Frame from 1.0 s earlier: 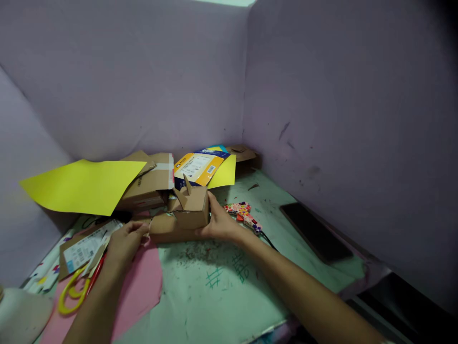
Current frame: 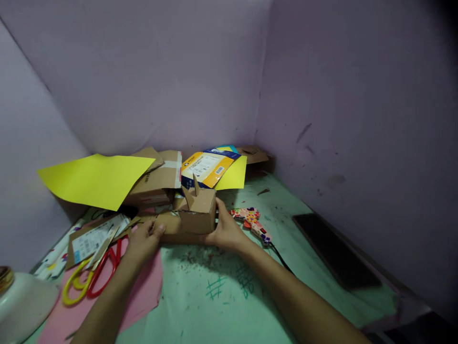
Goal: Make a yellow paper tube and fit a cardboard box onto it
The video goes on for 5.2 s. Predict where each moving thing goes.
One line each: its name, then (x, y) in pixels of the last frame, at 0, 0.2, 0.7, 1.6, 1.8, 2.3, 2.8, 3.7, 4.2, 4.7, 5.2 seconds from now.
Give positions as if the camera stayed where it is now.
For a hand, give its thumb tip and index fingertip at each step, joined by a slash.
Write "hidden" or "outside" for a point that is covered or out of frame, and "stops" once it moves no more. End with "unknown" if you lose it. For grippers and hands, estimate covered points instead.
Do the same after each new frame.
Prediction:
small cardboard box with pointed ears: (198, 210) (198, 211) (218, 204) (219, 210) (219, 210) (217, 211) (217, 211) (216, 209) (216, 211) (214, 209) (264, 194)
brown cardboard tube: (180, 230) (182, 230) (187, 230) (191, 232) (192, 232) (191, 231) (191, 232) (191, 230) (190, 231) (188, 232) (187, 232)
right hand: (199, 240)/(207, 197) (200, 241)/(206, 199) (221, 229)/(222, 192) (218, 236)/(218, 203) (217, 237)/(216, 203) (215, 236)/(216, 202) (217, 237)/(217, 202) (214, 236)/(217, 201) (217, 237)/(218, 204) (215, 236)/(217, 197) (256, 213)/(262, 190)

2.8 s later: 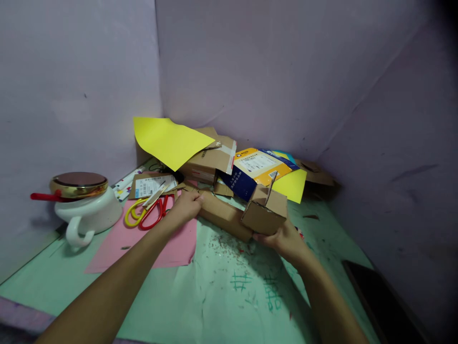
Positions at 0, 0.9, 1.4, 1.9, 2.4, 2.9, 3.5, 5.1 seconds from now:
small cardboard box with pointed ears: (266, 210) (268, 208) (266, 210) (269, 207) (329, 216) (316, 211) (313, 214) (313, 214)
left hand: (206, 197)/(202, 199) (208, 194)/(208, 198) (206, 194)/(206, 196) (209, 199)/(206, 205) (215, 202)/(208, 204) unknown
right hand: (254, 234)/(265, 202) (255, 232)/(266, 201) (256, 234)/(265, 204) (258, 233)/(271, 197) (307, 233)/(318, 212) (306, 224)/(313, 216) (301, 241)/(304, 254) unknown

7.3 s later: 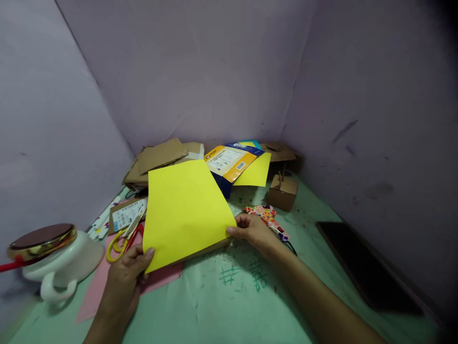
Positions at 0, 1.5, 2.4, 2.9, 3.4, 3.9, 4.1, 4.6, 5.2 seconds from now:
brown cardboard tube: (192, 256) hidden hidden hidden (202, 240) (203, 240) (203, 241) (206, 235) (208, 233)
yellow paper sheet: (188, 210) (189, 209) (190, 244) (192, 287) (201, 265) (200, 261) (199, 262) (200, 261) (204, 258)
left hand: (158, 249)/(151, 255) (171, 256)/(172, 247) unknown
right hand: (225, 233)/(233, 230) (226, 243)/(224, 241) unknown

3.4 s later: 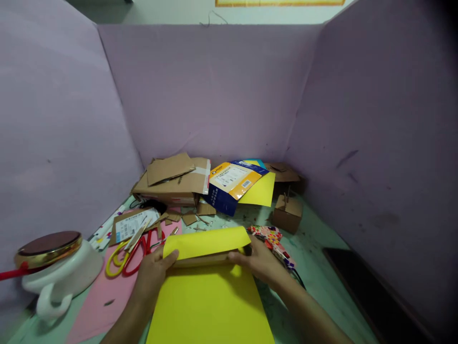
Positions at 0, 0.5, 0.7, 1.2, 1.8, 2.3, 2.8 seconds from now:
brown cardboard tube: (206, 259) (208, 259) (208, 259) (211, 254) stops
yellow paper sheet: (208, 287) (208, 286) (208, 285) (208, 283) (209, 280) (209, 273) (209, 274)
left hand: (182, 250)/(180, 246) (183, 248)/(179, 250) (183, 248)/(180, 249) (177, 241)/(177, 240) (177, 242)/(177, 243) unknown
right hand: (229, 253)/(229, 242) (236, 264)/(231, 244) (230, 247)/(228, 243) (232, 253)/(231, 239) (238, 249)/(240, 227) (240, 230)/(242, 227) (235, 241)/(240, 231)

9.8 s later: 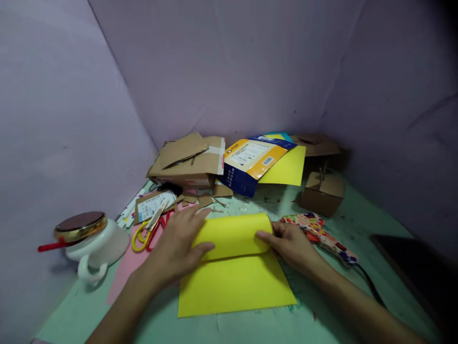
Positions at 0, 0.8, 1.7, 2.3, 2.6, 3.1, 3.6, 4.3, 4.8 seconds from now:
brown cardboard tube: hidden hidden hidden hidden (222, 244) (227, 230) (225, 231) (234, 229) hidden
yellow paper sheet: (233, 263) (235, 261) (229, 263) (225, 260) (222, 258) (223, 255) (220, 254) (235, 260) (222, 244)
left hand: (212, 243)/(214, 213) (206, 248)/(205, 227) (188, 226)/(182, 221) (193, 228)/(193, 225) (187, 225)/(185, 222) (202, 204)/(197, 193) (223, 185)/(222, 180) (239, 203)/(236, 209) (239, 253)/(244, 257)
right hand: (257, 235)/(261, 241) (256, 234)/(258, 231) (261, 220)/(264, 236) (263, 239)/(256, 233) (256, 236)/(254, 235) (255, 234)/(256, 236) (256, 235)/(258, 238) (255, 234)/(259, 239) (264, 240)/(254, 237)

